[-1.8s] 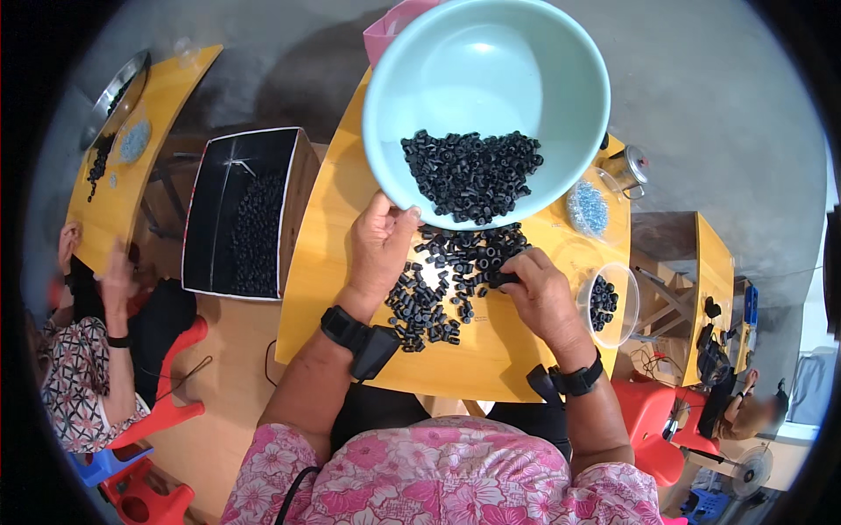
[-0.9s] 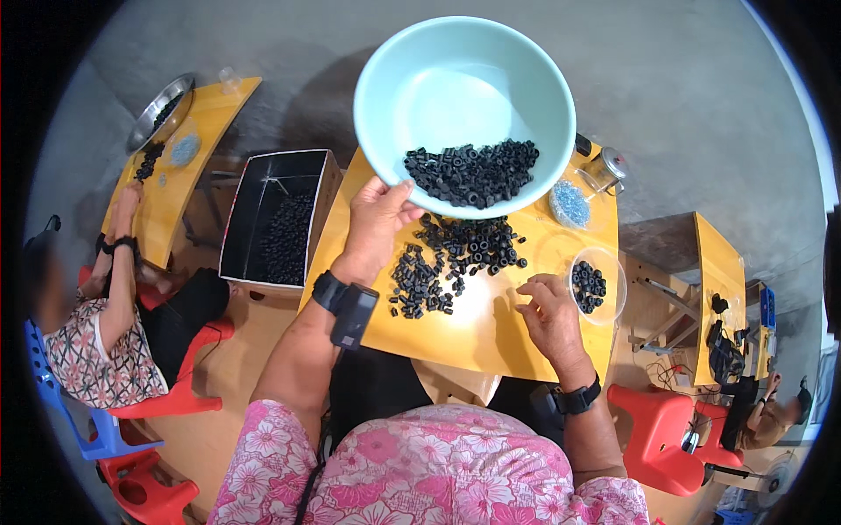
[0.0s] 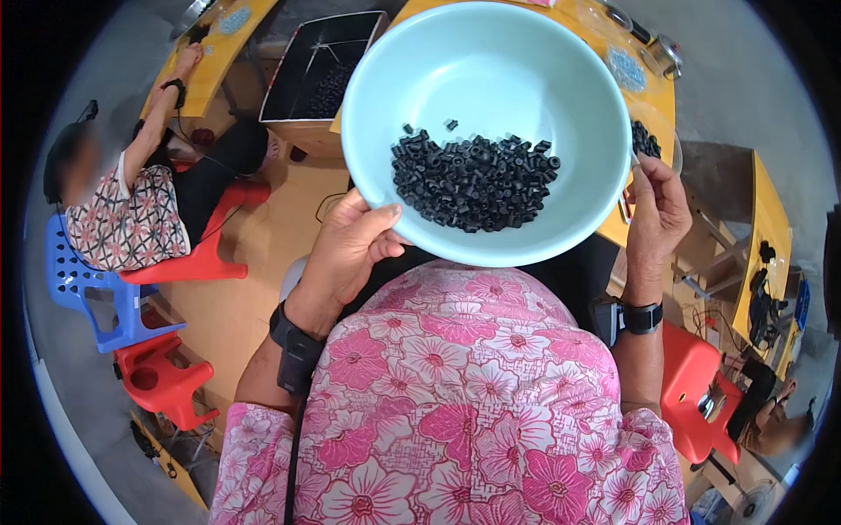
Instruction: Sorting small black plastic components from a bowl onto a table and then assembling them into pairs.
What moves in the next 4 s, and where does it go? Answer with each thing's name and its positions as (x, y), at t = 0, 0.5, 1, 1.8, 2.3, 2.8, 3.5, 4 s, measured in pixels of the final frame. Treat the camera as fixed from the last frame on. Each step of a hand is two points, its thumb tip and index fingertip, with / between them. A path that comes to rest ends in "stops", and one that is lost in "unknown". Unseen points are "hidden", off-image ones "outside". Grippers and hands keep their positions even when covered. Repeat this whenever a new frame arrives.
light blue plastic basin: (486, 134) (521, 177) (525, 170) (524, 167) (525, 168) (524, 167) stops
left hand: (393, 206)/(401, 192) (434, 227)/(441, 216) (441, 224)/(448, 217) (443, 222)/(452, 217) (443, 230)/(453, 220) (446, 226)/(456, 217) (448, 223)/(456, 213) (452, 219)/(460, 211)
right hand: (634, 177)/(636, 164) (513, 263)/(488, 251) (558, 231)/(544, 215) (525, 155)/(515, 155) (541, 133)/(537, 127) (548, 125)/(544, 115) (511, 164)/(502, 154) (488, 174)/(481, 158)

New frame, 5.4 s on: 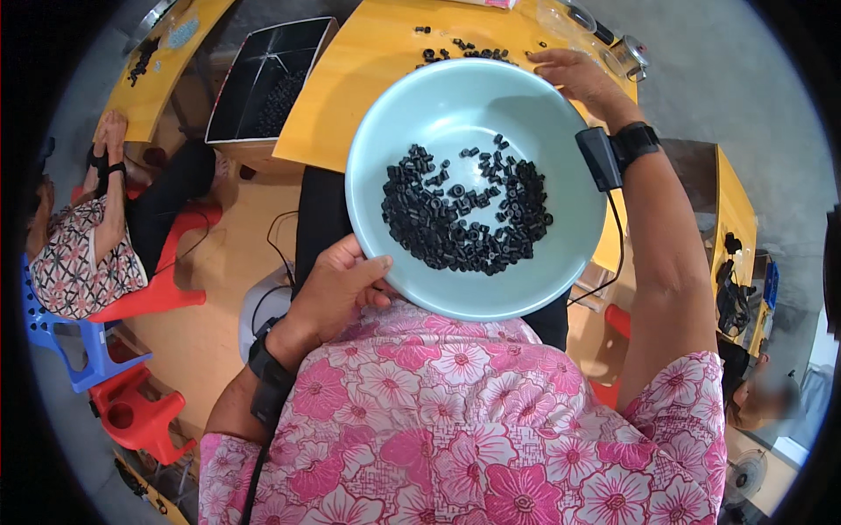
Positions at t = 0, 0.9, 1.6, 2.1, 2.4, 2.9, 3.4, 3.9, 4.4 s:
right hand: (537, 82)/(526, 71) (545, 201)/(539, 191) (550, 200)/(540, 192) (528, 221)/(523, 208) (532, 210)/(528, 196) (527, 208)/(519, 196) (560, 170)/(552, 172) (549, 217)/(547, 208) (544, 211)/(539, 208)

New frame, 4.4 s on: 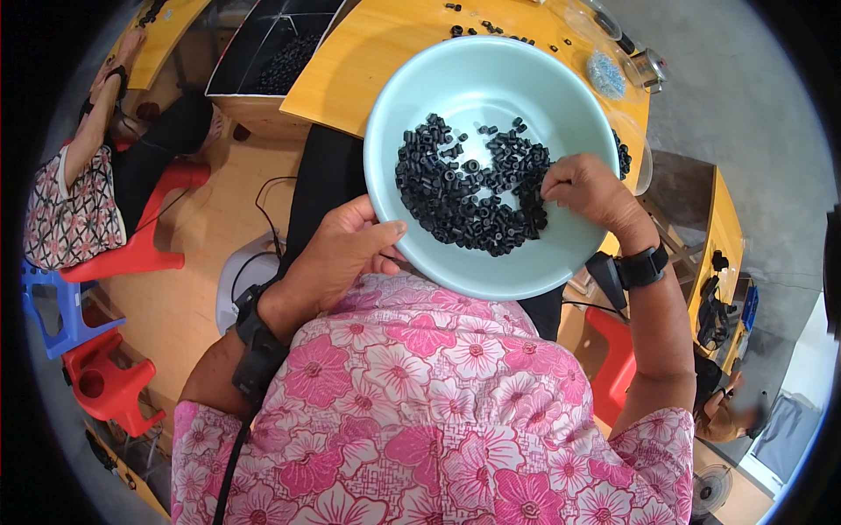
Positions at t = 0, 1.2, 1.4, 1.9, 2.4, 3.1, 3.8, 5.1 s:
handful of small black plastic rings: hidden (560, 191) (557, 193) (549, 199) (540, 206) (487, 212) (526, 195) (497, 215)
right hand: (552, 198)/(548, 195) (563, 185)/(553, 187) (555, 187)/(545, 190) (527, 222)/(520, 207) (538, 194)/(529, 196) (493, 218)/(483, 205) (504, 211)/(500, 204) (490, 227)/(488, 222)

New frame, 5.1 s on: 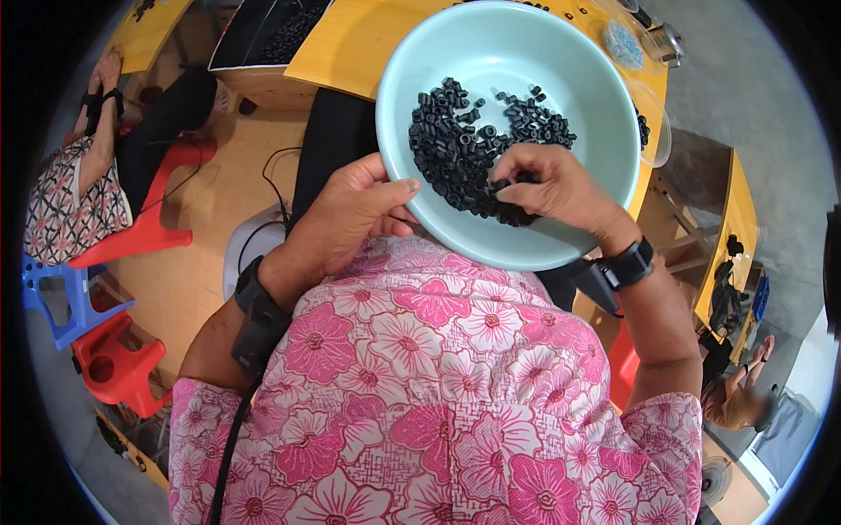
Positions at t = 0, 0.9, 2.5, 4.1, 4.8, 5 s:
light blue plastic basin: hidden (510, 135) (345, 100) (356, 139) stops
handful of small black plastic rings: (513, 181) (485, 179) (579, 41) hidden hidden hidden
handful of small black plastic rings: hidden hidden hidden (380, 130) (364, 134) (363, 154)
right hand: (505, 193)/(503, 188) (495, 186)/(484, 172) (578, 40)/(583, 41) (383, 138)/(358, 126) (369, 146)/(352, 137) (370, 161)/(355, 154)

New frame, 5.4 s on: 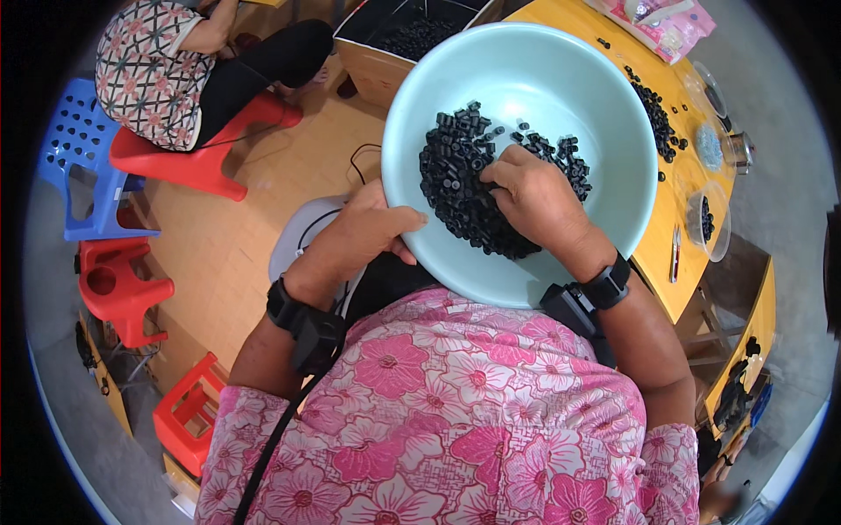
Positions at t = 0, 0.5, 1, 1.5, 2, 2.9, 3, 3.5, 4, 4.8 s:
handful of small black plastic rings: (491, 186) (491, 193) (507, 191) (497, 190) (504, 190) (518, 190) (533, 190) (671, 119) (649, 122) hidden
left hand: (423, 215)/(430, 194) (424, 218)/(433, 200) (426, 216)/(436, 198) (427, 216)/(437, 199) (424, 217)/(432, 199) (423, 219)/(432, 199) (413, 216)/(421, 192) (400, 211)/(413, 198) (392, 218)/(402, 197) (419, 211)/(415, 187)
right hand: (504, 188)/(490, 179) (502, 194)/(499, 189) (514, 195)/(506, 182) (487, 200)/(484, 188) (484, 195)/(486, 194) (511, 199)/(508, 182) (525, 200)/(524, 180) (660, 118)/(660, 113) (645, 127)/(646, 118) (521, 264)/(490, 250)

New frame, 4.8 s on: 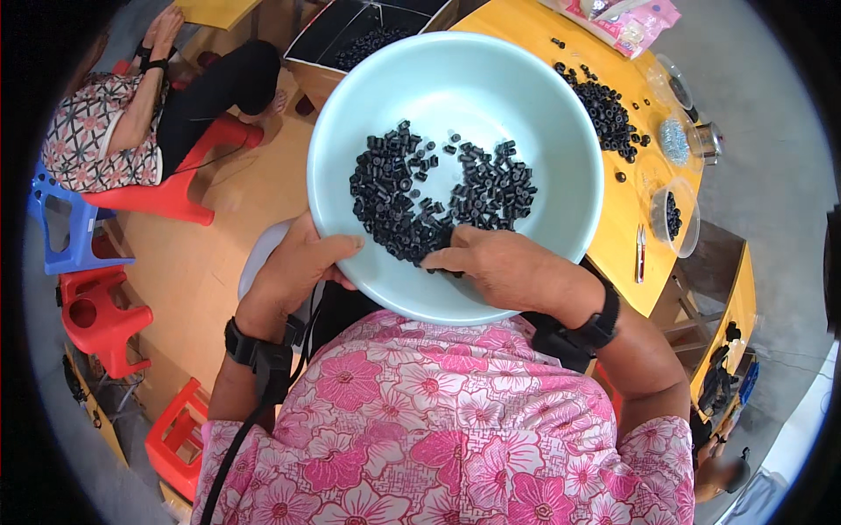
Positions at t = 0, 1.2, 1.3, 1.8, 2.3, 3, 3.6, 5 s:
light blue plastic basin: (455, 177) (456, 173) (456, 174) (447, 166) (446, 167) (450, 168) (453, 168) (458, 159)
left hand: (358, 240)/(357, 212) (365, 239)/(368, 218) (363, 237)/(371, 226) (364, 231)/(379, 223) (364, 232)/(380, 230) (369, 239)/(381, 227) (371, 235)/(383, 229) (376, 225)/(387, 208)
right hand: (468, 280)/(436, 269) (533, 233)/(504, 210) (515, 227)/(480, 198) (443, 229)/(401, 214) (507, 174)/(483, 160) (441, 169)/(442, 159) (446, 180)/(425, 160) (494, 165)/(495, 163)

